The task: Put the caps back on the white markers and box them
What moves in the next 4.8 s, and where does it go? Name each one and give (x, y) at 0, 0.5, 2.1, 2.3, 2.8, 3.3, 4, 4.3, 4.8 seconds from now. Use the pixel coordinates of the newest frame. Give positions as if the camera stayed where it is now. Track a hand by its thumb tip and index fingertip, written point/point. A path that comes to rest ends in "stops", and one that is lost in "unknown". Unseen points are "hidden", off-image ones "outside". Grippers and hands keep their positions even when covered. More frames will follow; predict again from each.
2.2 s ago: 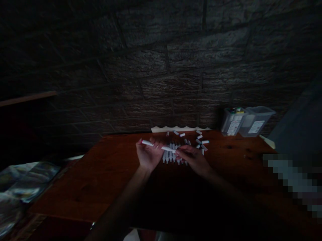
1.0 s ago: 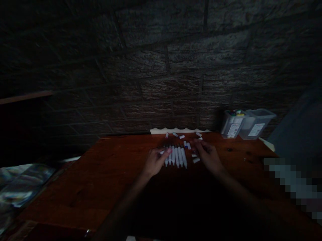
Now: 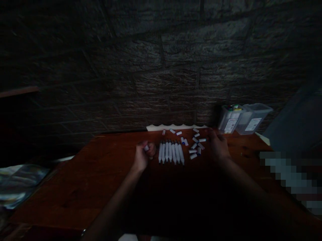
white marker with yellow ends: (147, 149) (144, 149) (236, 110) hidden hidden hidden hidden hidden hidden
white marker with red tips: (174, 153) (174, 153) (174, 153) (174, 153) hidden hidden (155, 144) (143, 146) (153, 144)
left hand: (147, 137)/(147, 153) (130, 131)/(140, 151) (161, 148)/(160, 147) (161, 148)/(160, 147) (168, 148)/(164, 142) (165, 146)/(163, 143) (157, 136)/(161, 143) (147, 134)/(151, 137) (159, 142)/(166, 139)
right hand: (209, 126)/(204, 132) (200, 138)/(199, 138) (245, 92)/(249, 90) (226, 113)/(225, 113) (174, 161)/(175, 160) (174, 151)/(178, 151) (163, 145)/(167, 148) (160, 131)/(163, 132) (158, 131)/(160, 124)

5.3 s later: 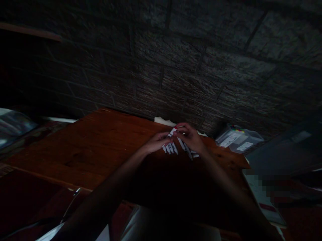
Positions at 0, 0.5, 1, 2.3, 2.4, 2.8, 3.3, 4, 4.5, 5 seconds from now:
white marker with red tips: (170, 136) (160, 136) (170, 136) (175, 136) (174, 136) (169, 128) (170, 127) (173, 134) (175, 151) (176, 156)
white cap with red end: (174, 131) (158, 129) (166, 126) (163, 135) (163, 135) (162, 136) (163, 135) (171, 144) hidden hidden
white cap with red end: hidden hidden hidden hidden hidden hidden (200, 146) (201, 145) (198, 145) (193, 148)
left hand: (175, 138)/(174, 141) (158, 119)/(156, 137) (171, 128)/(173, 130) (175, 134)/(170, 135) (174, 132)/(170, 135) (166, 130)/(167, 130) (168, 129)/(169, 130) (173, 135)/(175, 131) (180, 152)/(183, 156) (182, 154)/(182, 159)
right hand: (175, 132)/(176, 127) (202, 147)/(200, 147) (197, 151)/(196, 151) (205, 146)/(203, 144) (204, 147)/(201, 145) (198, 152)/(196, 151) (202, 147)/(199, 145) (202, 148)/(200, 145) (201, 146)/(199, 143) (196, 150)/(193, 146)

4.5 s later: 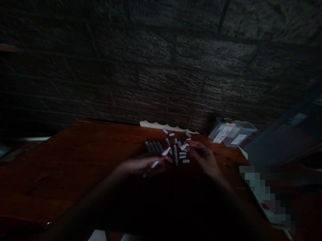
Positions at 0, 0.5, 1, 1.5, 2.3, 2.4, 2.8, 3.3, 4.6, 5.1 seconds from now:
white marker with red tips: (161, 157) (163, 162) (160, 164) (146, 145) (145, 142) (145, 142) (138, 144) (137, 146) (244, 116) hidden
white cap with red end: (185, 146) (178, 151) (162, 156) (139, 135) (148, 129) (148, 128) (135, 134) (132, 136) hidden hidden
left hand: (165, 158)/(170, 162) (167, 160)/(169, 165) (156, 145)/(157, 173) (127, 125)/(143, 150) (150, 133)/(151, 132) (150, 132)/(151, 132) (132, 122)/(134, 144) (132, 126)/(134, 144) (151, 136)/(151, 139) (152, 144)/(152, 144)
right hand: (187, 148)/(186, 143) (181, 153)/(180, 149) (184, 152)/(182, 137) (200, 141)/(197, 140) (195, 145)/(192, 143) (195, 144)/(192, 143) (196, 144)/(192, 143) (196, 144)/(193, 142) (265, 105)/(263, 113) (190, 133)/(188, 134)

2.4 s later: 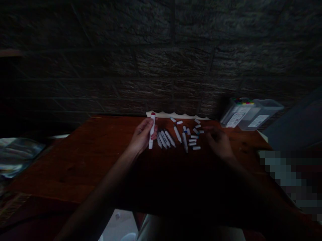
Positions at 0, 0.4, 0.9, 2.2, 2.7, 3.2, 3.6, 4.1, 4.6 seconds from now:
white marker with red tips: (152, 131) (145, 133) (144, 136) (266, 92) hidden hidden hidden hidden hidden
white cap with red end: (153, 117) (141, 124) (138, 126) hidden hidden hidden hidden hidden hidden
white marker with blue tips: (159, 141) (159, 141) (159, 141) (159, 141) (159, 141) (159, 141) (161, 142) (166, 143) (162, 136)
left hand: (156, 121)/(157, 121) (136, 112)/(141, 134) (137, 116)/(141, 134) (158, 125)/(158, 128) (160, 133)/(160, 133) (164, 136)/(163, 134) (166, 137)/(163, 135) (169, 141)/(164, 142) (163, 135)/(162, 137)
right hand: (205, 131)/(202, 129) (206, 131)/(202, 129) (206, 130)/(203, 128) (299, 73)/(294, 85) (199, 118)/(197, 120) (180, 129)/(180, 130) (190, 124)/(188, 127) (201, 131)/(199, 134) (198, 138)/(195, 137)

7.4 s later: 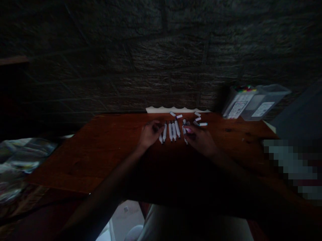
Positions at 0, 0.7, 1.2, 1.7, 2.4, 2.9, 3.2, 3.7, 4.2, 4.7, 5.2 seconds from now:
white marker with blue tips: (161, 137) (157, 140) (154, 126) (151, 123) (153, 122) (166, 137) (167, 140) (163, 131) (167, 152) (169, 136) (147, 130)
white cap with blue end: hidden hidden hidden hidden hidden (187, 131) (192, 130) (195, 136) (184, 133) (169, 123) (140, 120)
white cap with pink end: (188, 131) (189, 130) (199, 125) hidden hidden hidden hidden hidden hidden hidden hidden
left hand: (164, 128)/(161, 124) (160, 133)/(157, 136) (153, 119)/(152, 119) (150, 119)/(153, 115) (151, 119)/(154, 114) (167, 134)/(170, 129) (168, 136)/(172, 132) (163, 127)/(165, 123) (172, 150)/(176, 146) (167, 141)/(174, 128) (136, 111)/(139, 128)
right hand: (186, 136)/(182, 128) (188, 136)/(184, 127) (198, 127)/(195, 125) (202, 128)/(201, 126) (198, 144)/(194, 143) (190, 131)/(189, 127) (194, 132)/(192, 129) (197, 138)/(193, 135) (186, 131)/(186, 127) (196, 125)/(193, 117) (189, 127)/(187, 124)

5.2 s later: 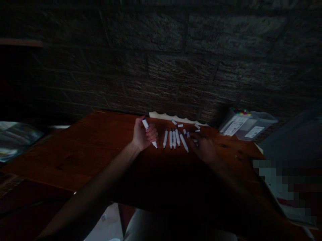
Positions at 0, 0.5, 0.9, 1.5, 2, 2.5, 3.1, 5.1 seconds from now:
white marker with blue tips: (150, 134) (144, 129) (150, 131) (162, 129) (179, 133) (169, 140) (161, 132) hidden
white cap with blue end: (145, 123) (134, 121) (140, 123) (149, 122) (166, 137) hidden hidden hidden
white cap with blue end: (193, 139) (183, 128) (168, 143) (175, 136) (191, 129) (172, 140) (163, 129) hidden
white marker with dark tips: (166, 139) (166, 139) (166, 139) (166, 139) (166, 139) (166, 139) (166, 139) (155, 119)
left hand: (143, 114)/(145, 130) (126, 114)/(136, 127) (134, 117)/(142, 129) (145, 117)/(154, 123) (172, 141)/(174, 139) (169, 146)/(170, 144) (161, 125)/(161, 137) (155, 120)/(158, 117)
right hand: (190, 137)/(187, 134) (183, 132)/(181, 129) (169, 147)/(166, 143) (176, 140)/(175, 136) (192, 131)/(192, 126) (174, 144)/(172, 140) (184, 136)/(184, 128) unknown

